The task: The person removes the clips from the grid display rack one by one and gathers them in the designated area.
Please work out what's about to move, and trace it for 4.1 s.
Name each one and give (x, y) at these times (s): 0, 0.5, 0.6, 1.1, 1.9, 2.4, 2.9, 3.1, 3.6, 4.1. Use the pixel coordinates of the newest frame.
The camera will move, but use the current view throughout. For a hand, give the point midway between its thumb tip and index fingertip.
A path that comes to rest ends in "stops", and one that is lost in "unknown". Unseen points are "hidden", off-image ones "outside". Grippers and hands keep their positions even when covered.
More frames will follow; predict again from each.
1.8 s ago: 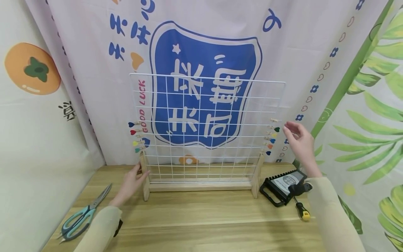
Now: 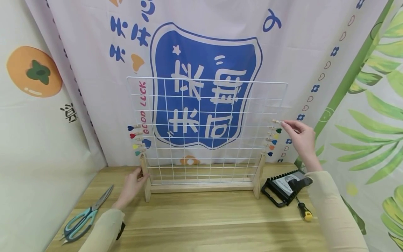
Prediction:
wooden clip with white heart: (278, 122) (279, 122) (279, 122) (285, 127) (247, 177) (229, 200) (228, 205) stops
right hand: (277, 122) (279, 122) (279, 122) (285, 128) (243, 180) (226, 198) (226, 202) (226, 203) (233, 189) (269, 140)

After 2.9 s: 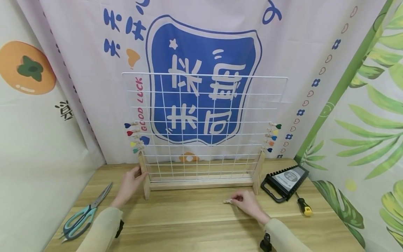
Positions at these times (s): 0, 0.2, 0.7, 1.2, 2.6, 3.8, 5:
wooden clip with green heart: (276, 126) (276, 126) (276, 126) (276, 126) (279, 126) (247, 193) (241, 202)
right hand: (225, 199) (225, 200) (233, 186) (268, 137) (279, 126) (244, 192) (243, 190)

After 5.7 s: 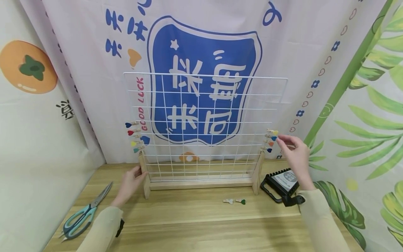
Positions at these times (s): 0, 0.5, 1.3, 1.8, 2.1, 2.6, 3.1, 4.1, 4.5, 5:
wooden clip with yellow heart: (273, 132) (273, 132) (275, 131) (274, 149) (261, 175) (253, 200) stops
right hand: (272, 138) (271, 132) (274, 133) (274, 151) (260, 176) (250, 198) (250, 201) (269, 153) (269, 139) (269, 139)

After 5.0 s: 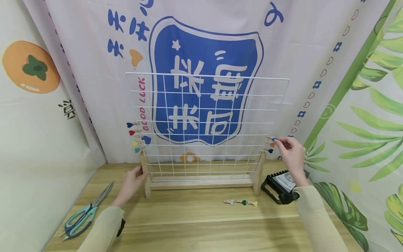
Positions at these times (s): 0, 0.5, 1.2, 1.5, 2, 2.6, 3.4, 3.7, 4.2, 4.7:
wooden clip with blue heart: (273, 139) (276, 140) (242, 189) (231, 203) (230, 209) stops
right hand: (270, 140) (275, 143) (240, 190) (230, 204) (227, 209) (229, 206) (269, 149) (267, 144) stops

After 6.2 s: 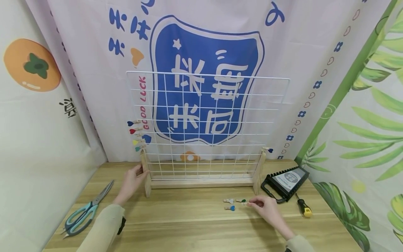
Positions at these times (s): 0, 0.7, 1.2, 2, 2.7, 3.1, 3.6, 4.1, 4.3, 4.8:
wooden clip with navy heart: (269, 150) (269, 150) (269, 150) (269, 149) (269, 150) (272, 159) (259, 192) (254, 209) stops
right hand: (242, 202) (238, 207) (250, 185) (265, 150) (267, 151) (270, 161) (257, 194) (252, 209) stops

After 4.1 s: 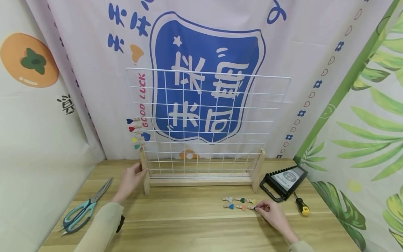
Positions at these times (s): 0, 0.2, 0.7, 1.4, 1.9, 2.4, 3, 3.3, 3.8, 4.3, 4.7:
left hand: (141, 167) (141, 167) (141, 167) (142, 167) (142, 167) (142, 168) (142, 167) (142, 167) (142, 167) (130, 153) (118, 128)
right hand: (250, 207) (250, 208) (250, 208) (257, 178) (255, 159) (252, 161) (252, 162) (252, 162) (252, 163) (253, 169) (252, 168)

